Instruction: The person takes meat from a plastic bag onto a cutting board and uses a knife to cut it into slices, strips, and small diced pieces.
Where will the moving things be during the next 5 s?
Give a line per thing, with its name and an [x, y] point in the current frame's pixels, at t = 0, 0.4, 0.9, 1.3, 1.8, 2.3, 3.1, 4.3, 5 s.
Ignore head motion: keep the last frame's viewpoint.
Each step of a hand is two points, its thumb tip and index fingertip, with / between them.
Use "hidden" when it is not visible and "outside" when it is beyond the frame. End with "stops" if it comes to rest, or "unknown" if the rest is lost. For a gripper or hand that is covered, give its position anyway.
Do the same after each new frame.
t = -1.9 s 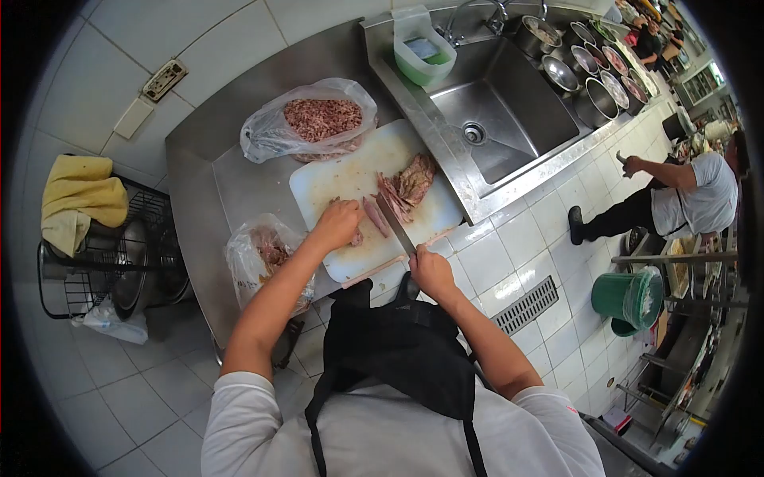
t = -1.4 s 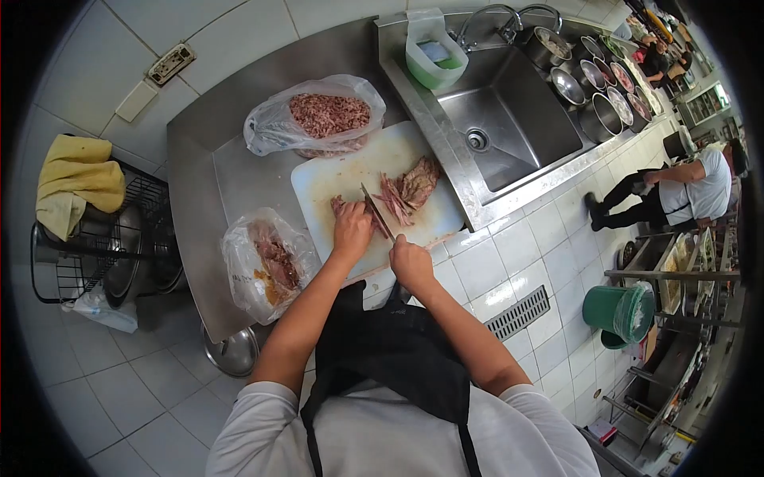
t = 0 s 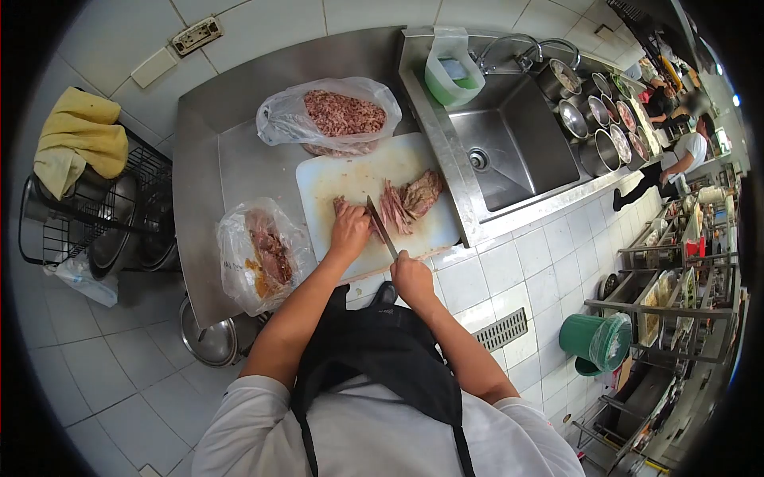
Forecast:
kitchen knife: [383, 230] [375, 214] [373, 209] [388, 235] [379, 231] [372, 230] [366, 225] [359, 213] [365, 220]
small slab of cooked meat: [351, 212] [350, 211] [351, 211] [351, 211] [351, 229] [348, 222] [353, 218] stops
left hand: [370, 228]/[367, 222] [366, 220]/[363, 221] [365, 220]/[363, 223] [368, 221]/[368, 210] [349, 212]/[342, 197] [350, 221]/[335, 204] [355, 217]/[344, 198] stops
right hand: [396, 262]/[403, 265] [385, 247]/[392, 249] [383, 240]/[391, 242] [403, 265]/[410, 266] [393, 261]/[400, 263] [387, 261]/[394, 263] [380, 260]/[387, 262] [369, 250]/[375, 250] [380, 253]/[386, 256]

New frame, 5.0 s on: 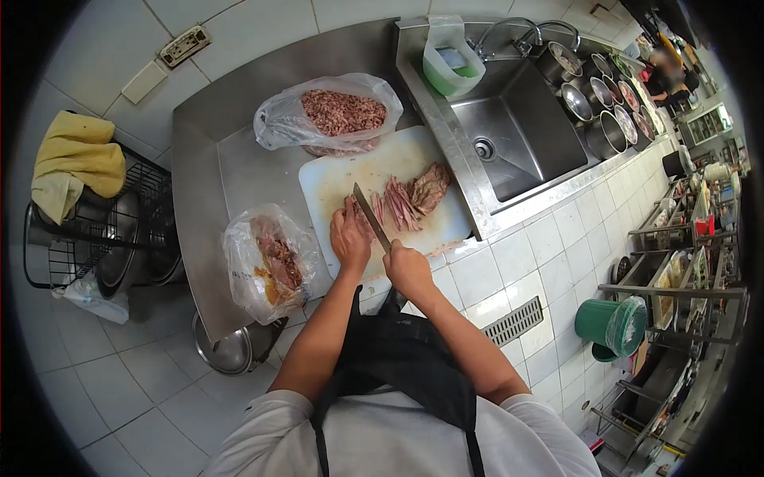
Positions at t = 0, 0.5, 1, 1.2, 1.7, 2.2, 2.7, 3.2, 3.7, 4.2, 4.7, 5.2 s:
kitchen knife: [372, 219] [370, 221] [363, 211] [365, 214] [362, 212] [370, 223] [378, 234] [372, 225] [368, 225] [364, 216] [362, 217] [358, 213]
right hand: [390, 252]/[397, 255] [387, 256]/[394, 257] [378, 244]/[386, 244] [380, 252]/[389, 252] [374, 248]/[382, 249] [381, 255]/[390, 256] [394, 264]/[403, 264] [389, 260]/[397, 263] [385, 260]/[393, 262] [379, 249]/[387, 250] [377, 253]/[386, 254] [371, 245]/[379, 245]

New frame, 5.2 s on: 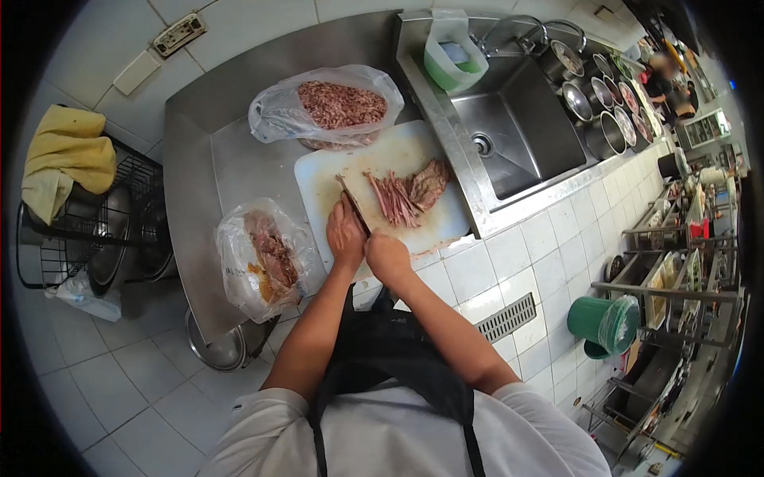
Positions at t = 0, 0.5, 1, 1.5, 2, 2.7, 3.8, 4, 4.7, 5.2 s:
kitchen knife: [356, 209] [362, 214] [367, 225] [371, 217] [367, 215] [360, 210] [377, 220] [371, 226] [368, 232] [381, 219]
left hand: [355, 214]/[343, 194] [359, 214]/[347, 194] [356, 214]/[346, 194] [353, 214]/[342, 194] [352, 215]/[343, 195] [353, 214]/[343, 195] [354, 219]/[345, 213] stops
right hand: [369, 243]/[377, 242] [372, 249]/[380, 250] [380, 257]/[388, 257] [385, 252]/[392, 253] [384, 250]/[391, 253] [374, 243]/[383, 245] [394, 251]/[401, 251] [390, 256]/[397, 256] [388, 262]/[396, 262] [397, 251]/[404, 252]

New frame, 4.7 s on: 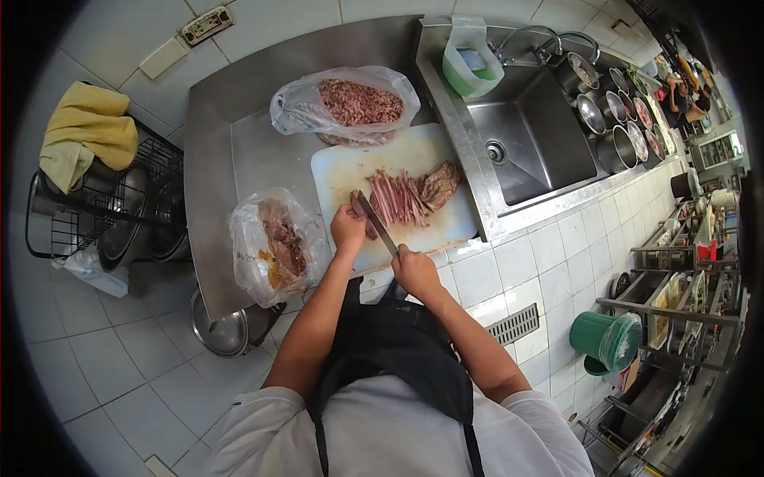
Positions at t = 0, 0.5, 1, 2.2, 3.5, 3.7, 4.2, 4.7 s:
kitchen knife: [378, 227] [392, 215] [383, 213] [386, 223] [377, 202] [379, 209] [386, 212] [387, 213]
left hand: [363, 215]/[354, 207] [361, 215]/[355, 203] [370, 210]/[369, 210] [361, 216]/[361, 204] [368, 217]/[366, 220] [367, 217]/[365, 219] [371, 219]/[371, 214] [374, 217]/[371, 205]
right hand: [395, 257]/[403, 258] [405, 247]/[412, 249] [393, 244]/[401, 248] [402, 255]/[410, 257] [389, 237]/[396, 239] [391, 242]/[399, 243] [401, 241]/[408, 240] [403, 243]/[409, 245]

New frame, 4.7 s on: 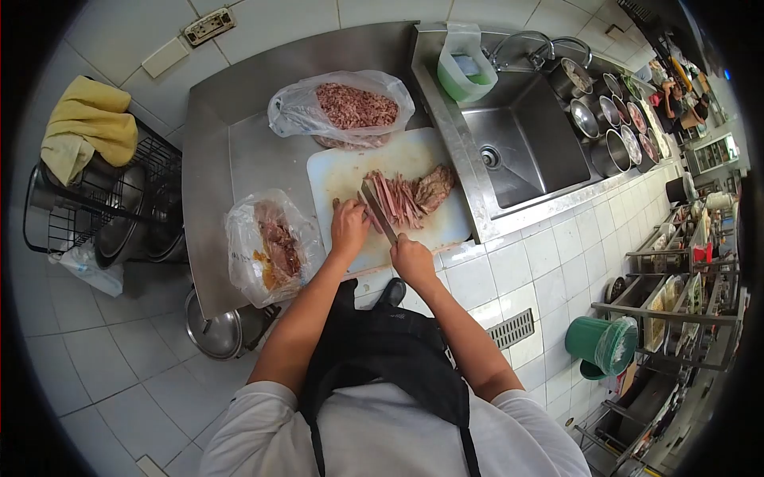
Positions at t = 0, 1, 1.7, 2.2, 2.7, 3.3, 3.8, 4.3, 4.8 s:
kitchen knife: [381, 215] [389, 229] [374, 211] [369, 199] [380, 219] [378, 208] [402, 217] [366, 228] [369, 231]
small slab of cooked meat: [369, 216] [367, 212] [362, 211] [365, 209] [366, 209] [364, 211] [339, 211] [340, 211] [342, 223]
left hand: [368, 218]/[365, 207] [365, 218]/[362, 206] [360, 217]/[361, 218] [362, 213]/[362, 213] [362, 212]/[362, 211] [362, 213]/[363, 205] [359, 207]/[362, 194] [341, 212]/[336, 218] [331, 212]/[321, 207]
right hand: [396, 245]/[402, 246] [405, 262]/[413, 265] [392, 245]/[399, 248] [381, 229]/[390, 230] [397, 252]/[403, 252] [392, 239]/[400, 241] [411, 252]/[419, 256] [383, 258]/[390, 258] [387, 259]/[393, 260]

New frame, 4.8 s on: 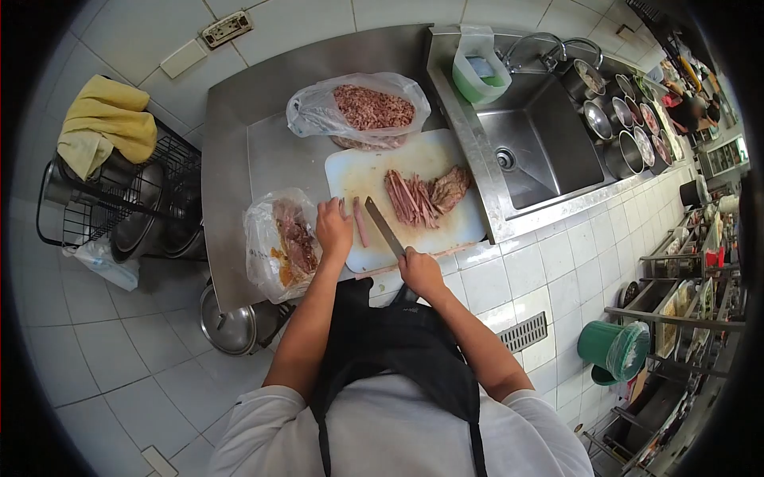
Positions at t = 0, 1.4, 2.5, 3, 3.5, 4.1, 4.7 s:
kitchen knife: [386, 230] [392, 212] [381, 193] [393, 202] [387, 209] [386, 207] [383, 200]
small slab of cooked meat: [359, 222] [383, 213] stops
left hand: [349, 210]/[339, 206] [378, 203]/[374, 190] [376, 207]/[377, 199] [377, 206]/[375, 192] [376, 206]/[375, 198] stops
right hand: [403, 258]/[409, 258] [405, 243]/[412, 247] [390, 225]/[398, 229] [402, 233]/[410, 237] [399, 242]/[406, 245] [395, 241]/[402, 244] [391, 230]/[398, 235]

